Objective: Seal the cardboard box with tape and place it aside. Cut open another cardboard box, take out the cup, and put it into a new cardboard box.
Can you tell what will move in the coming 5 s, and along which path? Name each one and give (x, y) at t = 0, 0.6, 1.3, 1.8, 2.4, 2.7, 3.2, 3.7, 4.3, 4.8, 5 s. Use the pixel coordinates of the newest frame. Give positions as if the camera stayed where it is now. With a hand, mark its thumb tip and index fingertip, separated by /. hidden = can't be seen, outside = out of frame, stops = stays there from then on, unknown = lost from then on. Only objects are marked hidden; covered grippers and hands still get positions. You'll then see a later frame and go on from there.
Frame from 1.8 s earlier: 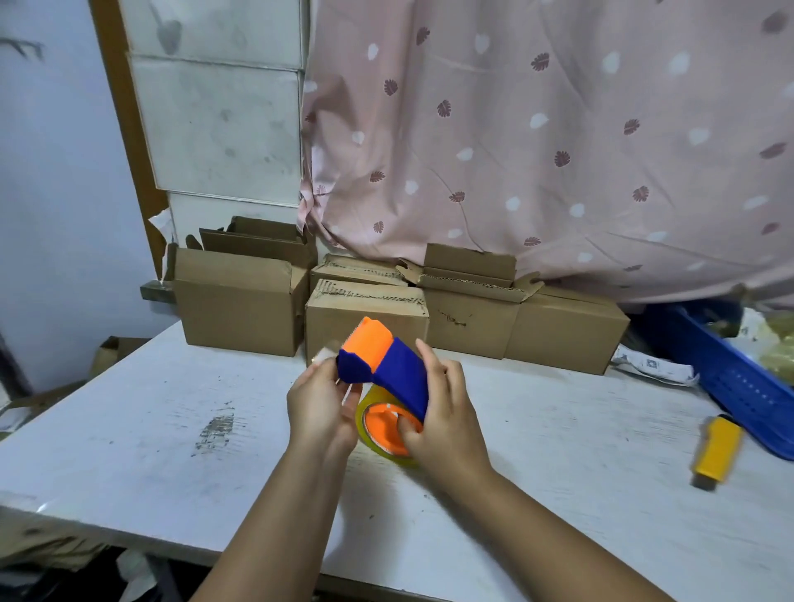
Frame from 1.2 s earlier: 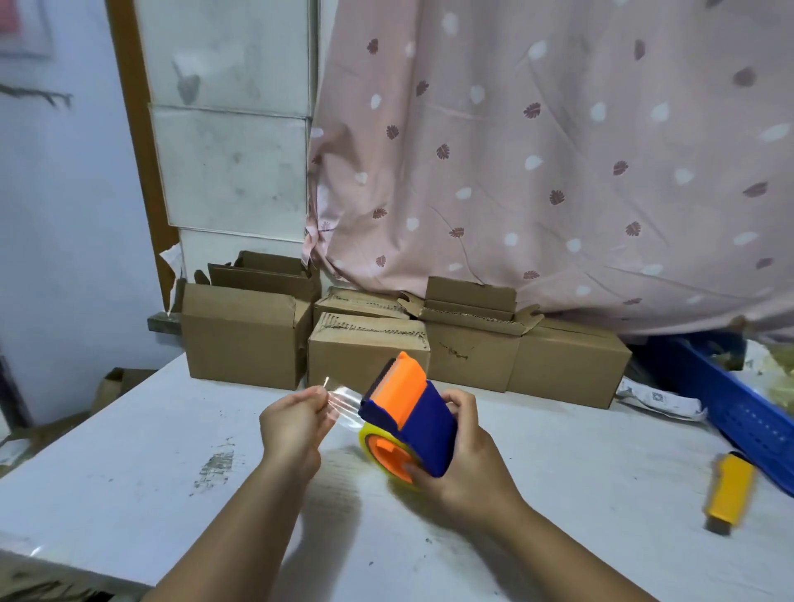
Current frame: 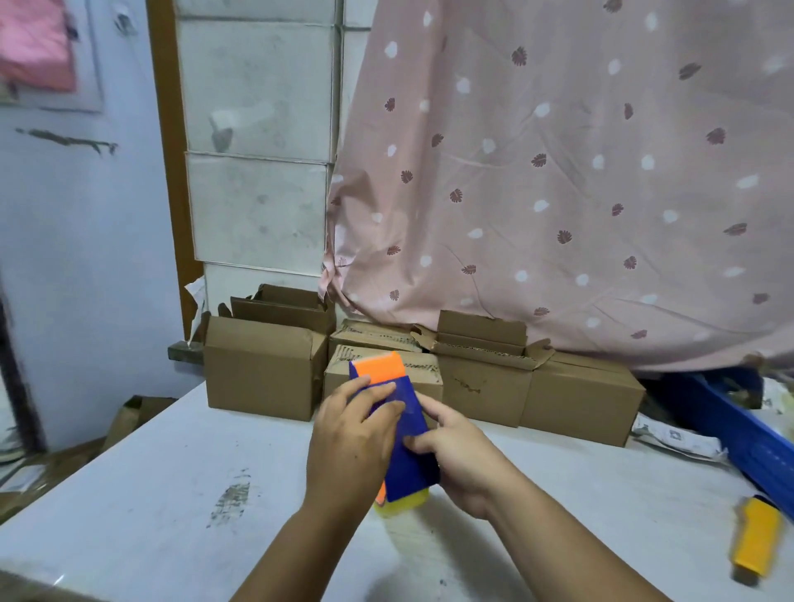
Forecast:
orange and blue tape dispenser: (399, 428) (352, 428) (264, 439) (261, 443) stops
small brown cardboard box: (382, 385) (382, 385) (382, 385) (382, 385) (382, 385) (402, 404) (469, 449) (570, 505) stops
yellow utility knife: (756, 539) (756, 539) (756, 539) (756, 539) (756, 539) (756, 539) (756, 539) (742, 566) (679, 440) (545, 439) (538, 444)
left hand: (394, 413)/(396, 407) (304, 426)/(306, 386) (202, 442)/(202, 423) (199, 453)/(219, 435) (339, 379)/(317, 373) (356, 408)/(339, 383) (400, 413)/(405, 419) (499, 445)/(500, 413) (491, 442)/(497, 402) (505, 453)/(504, 428) (499, 457)/(505, 429)
right hand: (409, 448)/(382, 400) (351, 399)/(344, 392) (234, 443)/(243, 413) (263, 427)/(267, 392) (437, 410)/(457, 394) (471, 414)/(460, 417) (551, 449)/(520, 458) (746, 513)/(699, 474) (667, 437)/(660, 421) (525, 434)/(549, 440) (517, 440)/(543, 442)

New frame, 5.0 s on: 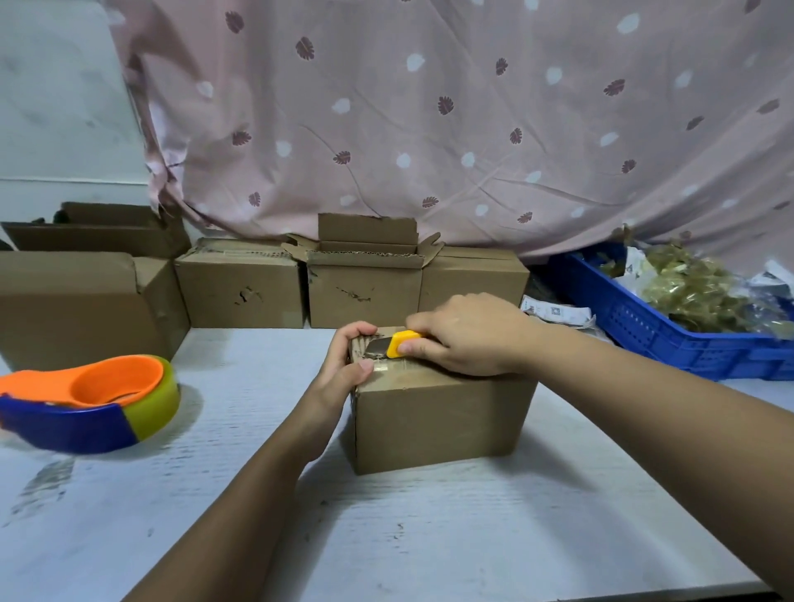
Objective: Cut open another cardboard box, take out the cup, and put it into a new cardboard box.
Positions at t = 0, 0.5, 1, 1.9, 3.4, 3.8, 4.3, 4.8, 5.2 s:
small brown cardboard box: (439, 403) (440, 403) (441, 403) (442, 398) (417, 415) stops
yellow utility knife: (417, 344) (411, 343) (415, 343) (533, 299) (539, 367) (541, 369) (536, 369) (538, 366) (525, 350)
left hand: (372, 366)/(382, 334) (372, 367)/(381, 330) (371, 369)/(383, 330) (371, 366)/(383, 318) (464, 351)/(462, 328) (466, 350)/(456, 342) (477, 350)/(464, 337) (469, 340)/(460, 337) (469, 343)/(471, 329)
right hand: (392, 344)/(421, 341) (387, 341)/(409, 338) (392, 343)/(414, 340) (485, 339)/(508, 324) (546, 365)/(520, 357) (527, 366)/(510, 357) (516, 368)/(497, 348) (521, 365)/(506, 358) (510, 345)/(498, 338)

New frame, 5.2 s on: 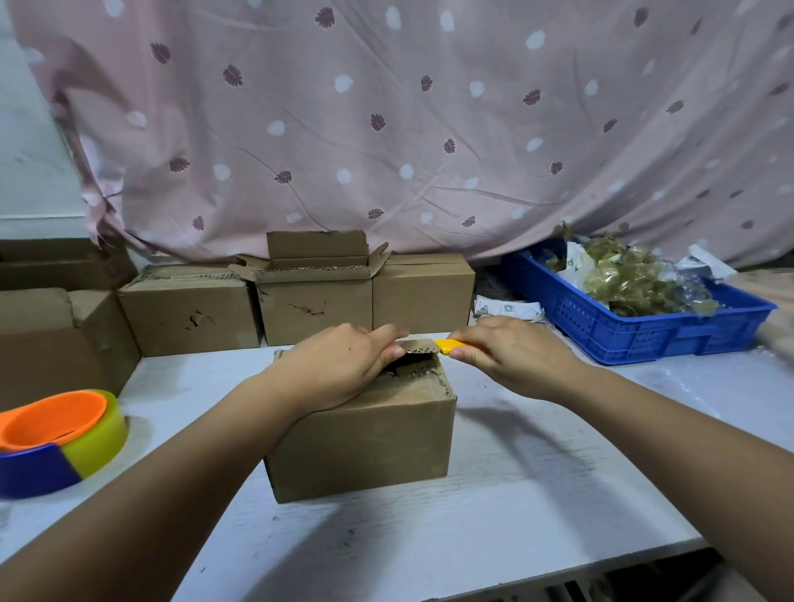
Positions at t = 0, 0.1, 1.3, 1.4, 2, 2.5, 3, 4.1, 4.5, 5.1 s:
yellow utility knife: (465, 349) (461, 348) (523, 374) (537, 370) (528, 368) (521, 372) (541, 386) (465, 342) (426, 369) (404, 351)
left hand: (406, 347)/(412, 333) (405, 344)/(409, 321) (439, 373)/(406, 368) (441, 375)/(409, 369) (462, 365)/(428, 363) (452, 366)/(439, 362) (443, 352)/(436, 360) (342, 384)/(354, 342) (368, 376)/(340, 337) (368, 383)/(389, 374)
right hand: (447, 345)/(441, 339) (451, 343)/(450, 346) (475, 355)/(446, 351) (485, 357)/(456, 355) (483, 350)/(458, 348) (475, 349)/(456, 348) (490, 372)/(470, 383) (459, 346)/(413, 349) (374, 372)/(373, 359) (378, 364)/(350, 351)

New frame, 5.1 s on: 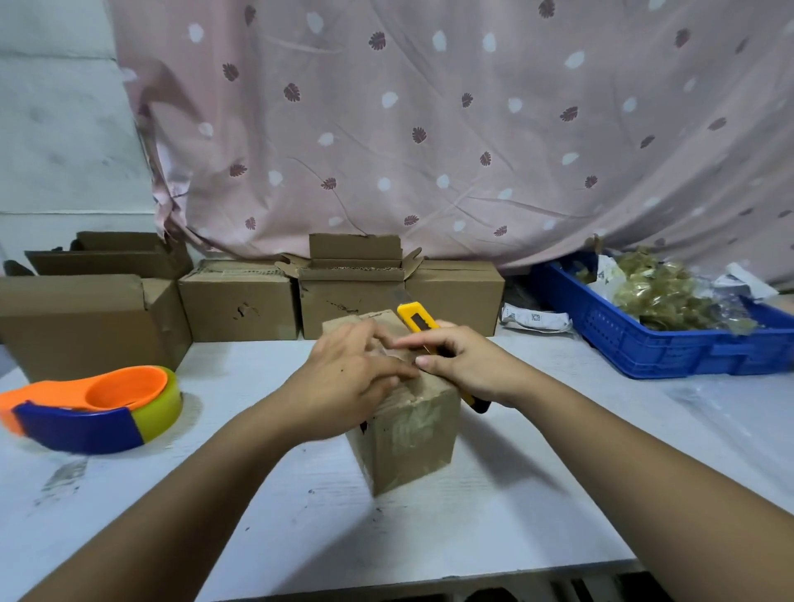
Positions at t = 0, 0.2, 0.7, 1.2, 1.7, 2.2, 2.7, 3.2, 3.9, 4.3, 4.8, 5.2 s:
yellow utility knife: (437, 348) (464, 339) (536, 388) (523, 405) (500, 384) (480, 401) (490, 399) (499, 397) (489, 393) (490, 393) (482, 399) (483, 393)
left hand: (405, 373)/(422, 368) (403, 363)/(404, 376) (412, 362)/(414, 359) (415, 353)/(418, 353) (372, 330)/(368, 327) (415, 359)/(459, 340) (430, 352)/(455, 341) (430, 352)/(458, 339) (433, 351)/(458, 341) (432, 351)/(454, 341) (424, 355)/(441, 348) (419, 356)/(441, 348)
right hand: (412, 359)/(387, 345) (452, 341)/(418, 332) (482, 367)/(465, 365) (470, 393)/(456, 399) (488, 389)/(448, 354) (482, 415)/(444, 369) (494, 409)/(461, 381) (523, 413)/(465, 362) (497, 405)/(483, 385) (497, 405)/(479, 381) (488, 416)/(464, 388) (480, 396)/(454, 354)

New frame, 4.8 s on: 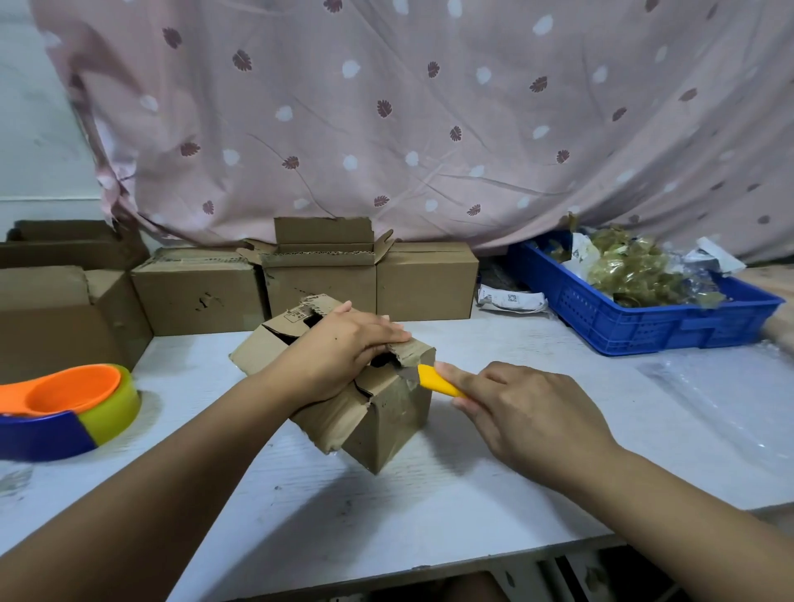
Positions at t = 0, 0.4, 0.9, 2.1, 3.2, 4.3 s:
small brown cardboard box: (352, 389) (351, 389) (350, 388) (348, 402) (367, 403) (361, 398)
yellow utility knife: (449, 384) (447, 379) (466, 367) (505, 383) hidden (521, 401)
left hand: (389, 341)/(409, 333) (384, 342)/(409, 333) (390, 325)/(406, 328) (410, 321)/(406, 326) (356, 344)/(351, 320) (271, 362)/(296, 361)
right hand: (454, 402)/(431, 373) (444, 382)/(418, 338) (461, 372)/(437, 327) (498, 383)/(502, 388) (381, 375)/(388, 372) (442, 347)/(421, 346)

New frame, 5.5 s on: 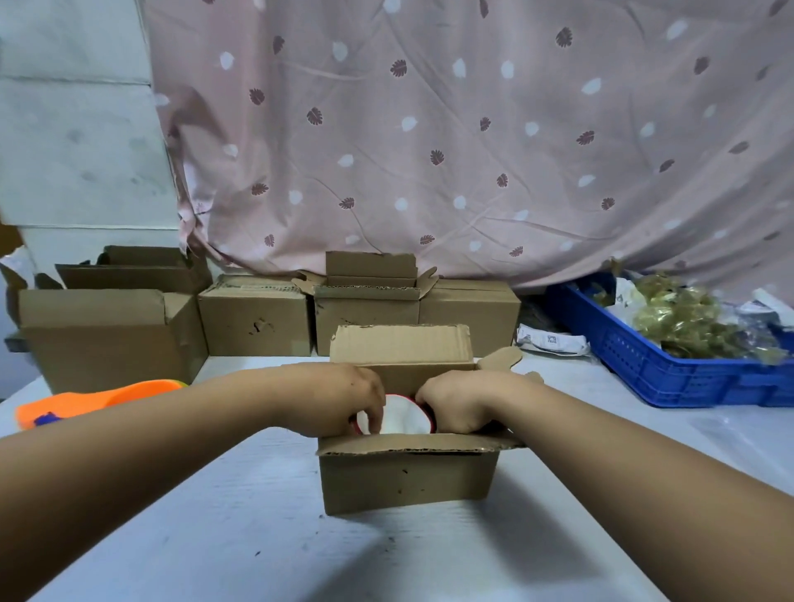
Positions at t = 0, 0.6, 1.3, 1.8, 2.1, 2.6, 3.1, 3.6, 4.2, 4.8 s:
small brown cardboard box: (407, 441) (420, 425) (431, 416) (431, 416) (431, 416) (431, 416) (431, 416) (431, 416) (432, 408) (363, 345)
white cup with red rim and handle: (397, 418) (403, 392) (402, 326) (324, 295) (232, 350) (196, 456) (217, 452) (229, 454) stops
left hand: (355, 418)/(383, 428) (372, 395)/(375, 394) (364, 332)/(378, 330) (361, 333)/(292, 232) (271, 383)/(176, 281) (215, 492)/(177, 397) (230, 478)/(195, 404) (258, 499)/(222, 417) (402, 415)/(369, 379) (339, 316)/(304, 317)
right hand: (433, 427)/(432, 423) (451, 390)/(426, 385) (447, 327)/(420, 284) (381, 294)/(364, 263) (297, 339)/(280, 319) (258, 444)/(267, 446) (274, 438)/(275, 444) (334, 506)/(321, 465) (490, 451)/(508, 401) (414, 333)/(423, 352)

